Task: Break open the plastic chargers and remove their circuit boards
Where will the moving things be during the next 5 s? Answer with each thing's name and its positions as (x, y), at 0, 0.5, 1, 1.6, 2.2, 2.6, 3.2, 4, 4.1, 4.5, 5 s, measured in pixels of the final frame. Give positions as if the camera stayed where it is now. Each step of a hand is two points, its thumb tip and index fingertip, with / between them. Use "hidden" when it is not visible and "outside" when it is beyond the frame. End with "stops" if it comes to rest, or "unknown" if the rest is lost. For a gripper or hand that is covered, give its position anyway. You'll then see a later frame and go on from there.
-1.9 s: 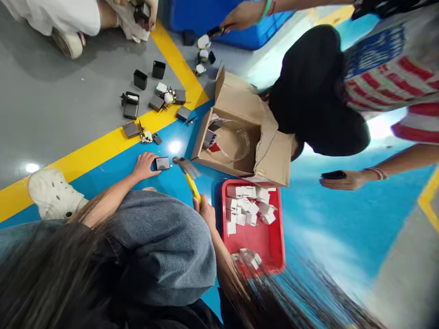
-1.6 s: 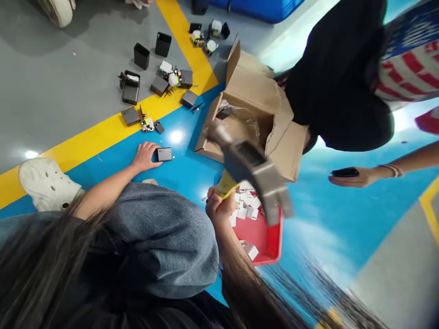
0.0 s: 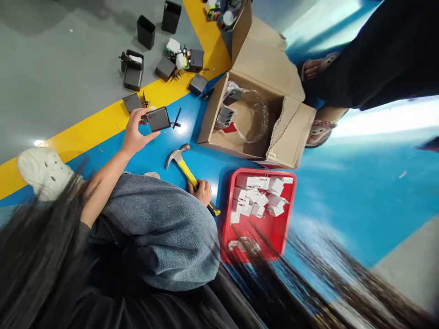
yellow-handled claw hammer: (190, 175) (191, 173) (191, 173) (191, 173) (191, 175) (193, 176) (213, 175) (204, 172) (210, 164) (201, 176) (206, 176)
dark grey charger: (158, 119) (134, 118) (134, 112) stops
dark grey charger: (233, 96) (233, 96) (235, 90) (193, 134) (165, 143) (166, 143) (166, 142) (164, 150) (164, 146) (157, 140) (163, 121)
left hand: (160, 131)/(152, 110) (136, 127)/(124, 105) (134, 132)/(119, 112) (141, 133)/(134, 124) (159, 150)/(165, 133) (162, 154)/(158, 137) (162, 151)/(160, 136) (161, 154)/(161, 139) (161, 154)/(160, 139) (155, 146)/(155, 132) (151, 132)/(144, 115)
right hand: (191, 181)/(195, 182) (237, 159)/(240, 154) (227, 92)/(236, 90) (187, 140)/(194, 130) (194, 185)/(199, 182) (192, 190)/(189, 190) (200, 191)/(201, 195) (201, 182)/(200, 188) (205, 183)/(203, 188) (201, 188)/(201, 192) (199, 184)/(202, 185)

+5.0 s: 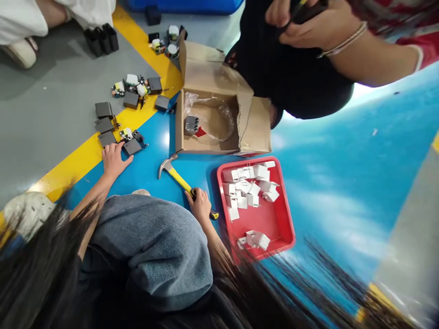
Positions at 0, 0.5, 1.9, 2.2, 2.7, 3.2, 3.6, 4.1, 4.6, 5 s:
yellow-handled claw hammer: (184, 184) (196, 187) stops
dark grey charger: (191, 123) (190, 123) (145, 147) (155, 147) (157, 153) (161, 158) (156, 159) (158, 165) (157, 169) (154, 174)
clear plastic wrap: (214, 114) (214, 114) (190, 127) (188, 122) (194, 120) stops
red paper label: (200, 132) hidden (173, 155) (184, 140) (153, 145) (161, 153) (155, 154) (154, 151) (169, 143) (169, 143)
left hand: (131, 155)/(122, 142) (126, 155)/(121, 142) (134, 138)/(150, 131) (150, 148)/(154, 133) (163, 163)/(150, 136) (169, 169)/(156, 145) (167, 167)/(155, 144) (157, 161)/(157, 144) (153, 148)/(159, 154) (154, 150)/(159, 159)
right hand: (188, 192)/(192, 193) (194, 119)/(196, 120) (181, 157)/(179, 153) (197, 136)/(192, 140) (173, 155)/(167, 149) (180, 153)/(172, 149) (173, 156)/(168, 158) (171, 152)/(168, 151) (159, 169)/(158, 157) (161, 171)/(164, 162)

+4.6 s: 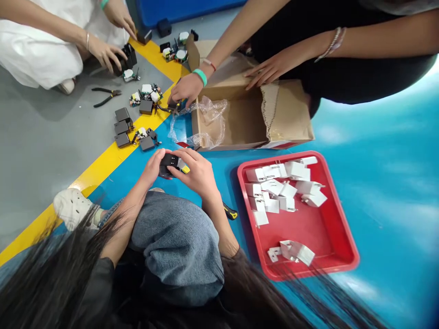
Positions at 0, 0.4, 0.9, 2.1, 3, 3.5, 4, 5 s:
dark grey charger: (169, 167) (167, 172) (169, 169) (160, 157) hidden hidden (161, 175) (153, 157)
dark grey charger: hidden (172, 162) (176, 162) (176, 142) stops
clear plastic wrap: (204, 122) (204, 122) (204, 122) (204, 122) (204, 122) (204, 122) (204, 122) (202, 109)
left hand: (164, 147)/(172, 153) (166, 150)/(172, 159) (164, 159)/(172, 160) (156, 152)/(150, 160) unknown
right hand: (170, 167)/(169, 155) (172, 169)/(175, 161) (175, 168)/(180, 162) (163, 157)/(164, 154) unknown

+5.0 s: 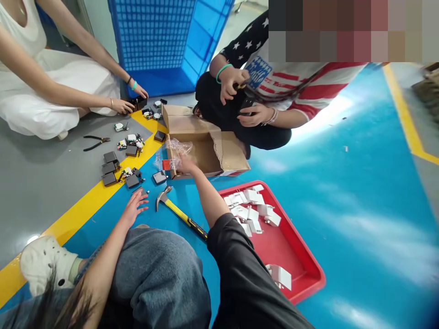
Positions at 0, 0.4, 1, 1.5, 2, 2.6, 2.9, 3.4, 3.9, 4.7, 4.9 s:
yellow-handled claw hammer: (182, 216) (182, 216) (182, 216) (182, 216) (182, 216) (182, 218) (179, 219) (174, 224) (169, 223) (174, 216) (175, 214)
dark grey charger: (138, 193) (138, 193) (138, 193) (138, 193) (138, 193) (140, 194) (140, 194) (142, 195) (144, 200) (149, 199) (150, 200)
clear plastic wrap: (177, 154) (191, 151) (217, 154) (217, 163) (214, 164) stops
left hand: (141, 191)/(143, 189) (145, 193)/(146, 191) (150, 196)/(149, 194) (150, 197)/(150, 195) (151, 200)/(149, 198) (146, 205)/(145, 203) (140, 201)/(143, 189) (143, 203)/(141, 189) (145, 206)/(141, 194) (149, 207)/(145, 195) (149, 207)/(146, 195)
right hand: (177, 171)/(179, 153) (196, 158)/(205, 142) (205, 163)/(213, 155) (202, 163)/(204, 162) (188, 193)/(184, 187) (184, 222)/(187, 221) (179, 226)/(182, 225) (175, 232)/(174, 234) (172, 229)/(172, 232) unknown

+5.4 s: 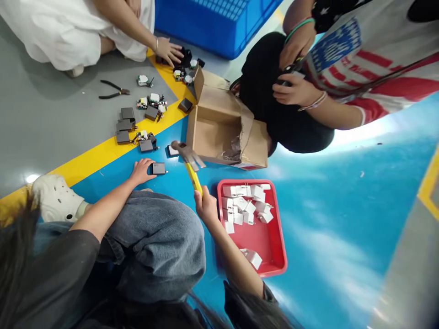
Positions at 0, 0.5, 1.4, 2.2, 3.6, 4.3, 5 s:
yellow-handled claw hammer: (195, 181) (211, 180) (196, 197) (190, 186) hidden (199, 186) (212, 188)
dark grey charger: (173, 151) (173, 151) (172, 154) (171, 157) (170, 164) (169, 170) (170, 163)
left hand: (156, 173)/(156, 161) (154, 171)/(153, 159) (167, 159)/(176, 147) (171, 161)/(171, 148) (167, 170)/(169, 157) stops
right hand: (195, 190)/(195, 193) (208, 194)/(204, 199) (193, 208)/(190, 216) (188, 197)/(185, 204) unknown

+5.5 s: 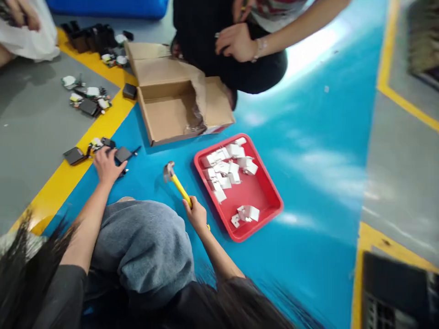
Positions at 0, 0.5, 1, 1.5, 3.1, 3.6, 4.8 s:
yellow-handled claw hammer: (182, 191) (191, 204) (168, 181) (168, 181) (168, 181) (168, 181) (167, 197)
dark grey charger: (74, 155) (74, 155) (74, 155) (74, 128) (70, 107) stops
dark grey charger: (104, 153) (104, 153) (104, 153) (93, 137) hidden hidden hidden
dark grey charger: (123, 173) (119, 167) (111, 169) hidden hidden hidden hidden
dark grey charger: (122, 155) (122, 144) (120, 147) (106, 126) hidden hidden hidden
white charger: hidden hidden hidden hidden (223, 186) (141, 171) (128, 173)
white charger: hidden hidden hidden hidden (224, 178) (144, 162) (145, 164)
left hand: (126, 159)/(118, 149) (125, 171)/(122, 157) (116, 174)/(105, 159) (105, 144)/(96, 126) (103, 193)/(103, 179) (132, 180)/(130, 167) (128, 181)/(121, 170)
right hand: (185, 200)/(187, 201) (191, 207)/(196, 201) (119, 159)/(116, 142) (113, 132)/(103, 125) (221, 181)/(231, 172) (144, 170)/(147, 161) (168, 207)/(165, 200)

